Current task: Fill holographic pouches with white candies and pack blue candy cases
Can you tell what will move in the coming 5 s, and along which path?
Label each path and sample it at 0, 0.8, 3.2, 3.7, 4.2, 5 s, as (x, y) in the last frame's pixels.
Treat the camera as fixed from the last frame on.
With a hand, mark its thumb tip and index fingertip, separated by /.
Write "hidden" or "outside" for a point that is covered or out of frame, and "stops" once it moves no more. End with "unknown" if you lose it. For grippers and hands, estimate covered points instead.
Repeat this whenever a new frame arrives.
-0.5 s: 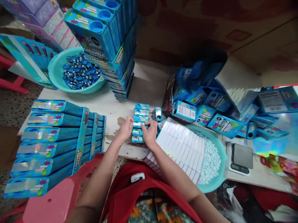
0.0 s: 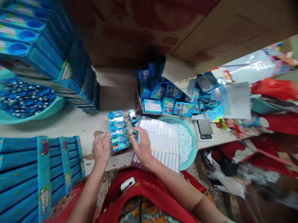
white gridded sticker sheet: (159, 145) (208, 199) hidden hidden hidden hidden
holographic sticker sheet: (180, 76) (180, 76) (189, 76) (227, 167) (202, 173) (243, 209)
left hand: (111, 135)/(111, 132) (182, 182)/(180, 167) (192, 86)/(187, 88) outside/(253, 218) (223, 188)/(200, 158) outside
right hand: (136, 136)/(136, 129) (202, 186)/(198, 178) (205, 183)/(196, 176) unknown

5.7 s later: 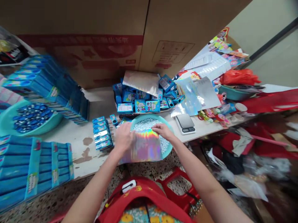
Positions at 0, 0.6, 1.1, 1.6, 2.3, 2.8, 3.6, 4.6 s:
holographic sticker sheet: (143, 146) (141, 144) (140, 140) (140, 139) (140, 139) (139, 140) (140, 141) (142, 141)
left hand: (134, 131)/(133, 125) (152, 126)/(152, 129) (153, 123)/(154, 122) (111, 128)/(113, 128) (93, 136)/(94, 135) (148, 126)/(147, 126) (150, 126)/(150, 128) (150, 126)/(150, 128)
right hand: (152, 130)/(152, 130) (157, 132)/(156, 125) (167, 128)/(168, 130) (118, 126)/(119, 127) (103, 128)/(103, 124) (156, 129)/(155, 126) (152, 133)/(154, 126) (157, 133)/(157, 133)

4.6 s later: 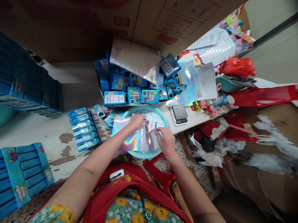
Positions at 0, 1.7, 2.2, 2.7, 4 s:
left hand: (145, 120)/(145, 122) (69, 128)/(70, 126) (145, 121)/(144, 123) (145, 120)/(144, 123) (148, 126)/(150, 121)
right hand: (155, 131)/(155, 130) (83, 118)/(77, 114) (151, 125)/(151, 119) (148, 127)/(150, 121) (152, 126)/(152, 127)

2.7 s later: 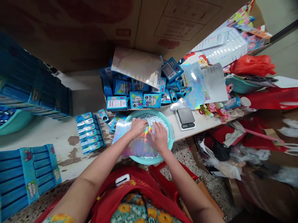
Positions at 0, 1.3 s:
left hand: (148, 124)/(147, 127) (148, 131)/(151, 126)
right hand: (150, 132)/(152, 125) (152, 131)/(153, 132)

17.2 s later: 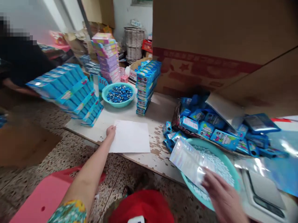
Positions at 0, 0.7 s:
plain white paper sheet: (130, 137) (127, 124)
left hand: (119, 125)/(117, 126) (122, 133)/(122, 136)

